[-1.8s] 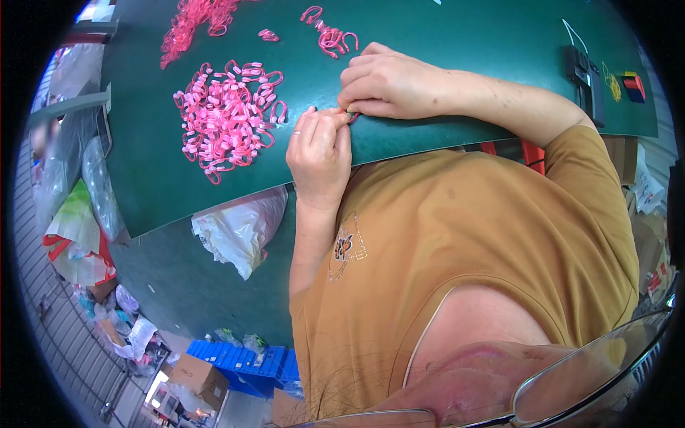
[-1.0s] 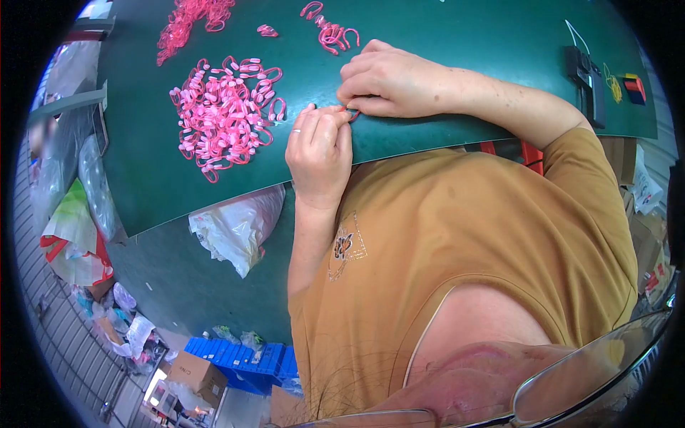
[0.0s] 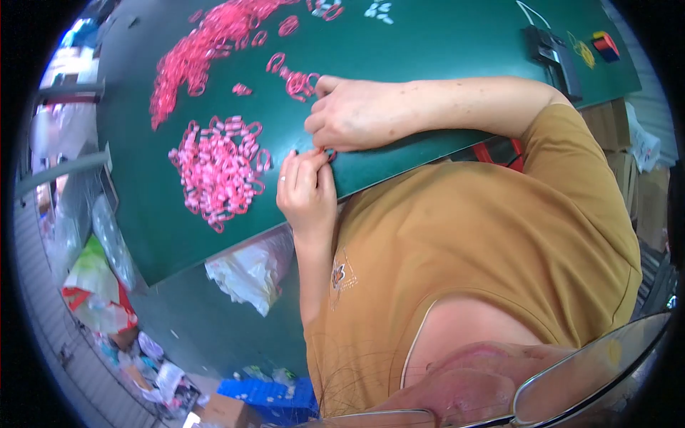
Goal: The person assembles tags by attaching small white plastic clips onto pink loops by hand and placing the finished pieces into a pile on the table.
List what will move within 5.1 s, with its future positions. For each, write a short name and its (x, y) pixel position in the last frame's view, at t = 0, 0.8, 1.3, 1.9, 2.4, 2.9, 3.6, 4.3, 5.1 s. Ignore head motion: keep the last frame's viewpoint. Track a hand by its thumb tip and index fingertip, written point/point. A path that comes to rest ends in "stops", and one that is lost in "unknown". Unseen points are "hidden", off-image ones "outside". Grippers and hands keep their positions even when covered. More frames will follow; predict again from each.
small white plastic clip: hidden hidden (381, 17) (355, 130) (332, 129) (327, 152) (332, 145) hidden hidden
left hand: (321, 159)/(323, 157) (323, 157)/(325, 154) (322, 156)/(325, 154) (322, 156)/(323, 155) (321, 156)/(323, 155) (321, 157)/(318, 158) (321, 157)/(319, 158) (321, 159)/(318, 160) (262, 159)/(259, 145)
right hand: (337, 151)/(338, 145) (342, 142)/(342, 140) (387, 20)/(389, 16) (358, 128)/(351, 127) (337, 131)/(321, 129) (335, 152)/(322, 152) (343, 145)/(334, 140) (345, 153)/(335, 151) (329, 88)/(319, 82)

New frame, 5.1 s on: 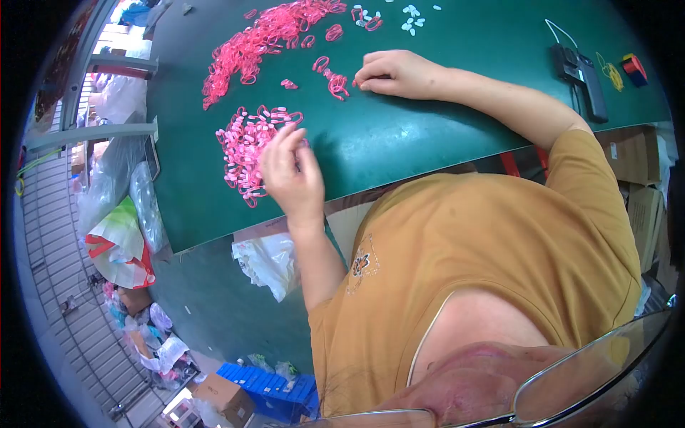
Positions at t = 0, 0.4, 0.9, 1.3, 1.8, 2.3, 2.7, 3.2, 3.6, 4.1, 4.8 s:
pink loop: (355, 82) (371, 111) (372, 132) stops
small white plastic clip: (437, 7) (437, 7) (437, 7) (435, 8) (378, 107) (366, 122) hidden hidden hidden (366, 126) (368, 124)
left hand: (299, 144)/(298, 131) (365, 121)/(362, 112) (363, 131)/(364, 126) (364, 132)/(365, 127) (362, 131)/(362, 129) (363, 131)/(361, 132) stops
right hand: (364, 91)/(356, 85) (379, 101)/(369, 111) (440, 1)/outside (436, 7)/(435, 2) (387, 107)/(386, 102) (376, 121)/(379, 116) (377, 125)/(379, 122) (374, 125)/(379, 122) (374, 131)/(379, 127) (374, 123)/(374, 118) (381, 128)/(386, 124)

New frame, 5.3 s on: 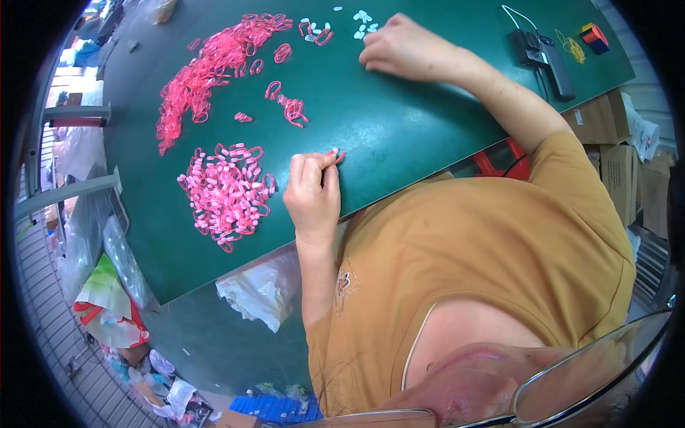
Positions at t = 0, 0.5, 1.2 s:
right hand: (370, 70)/(368, 64) (376, 42)/(369, 42) (343, 155)/(338, 153)

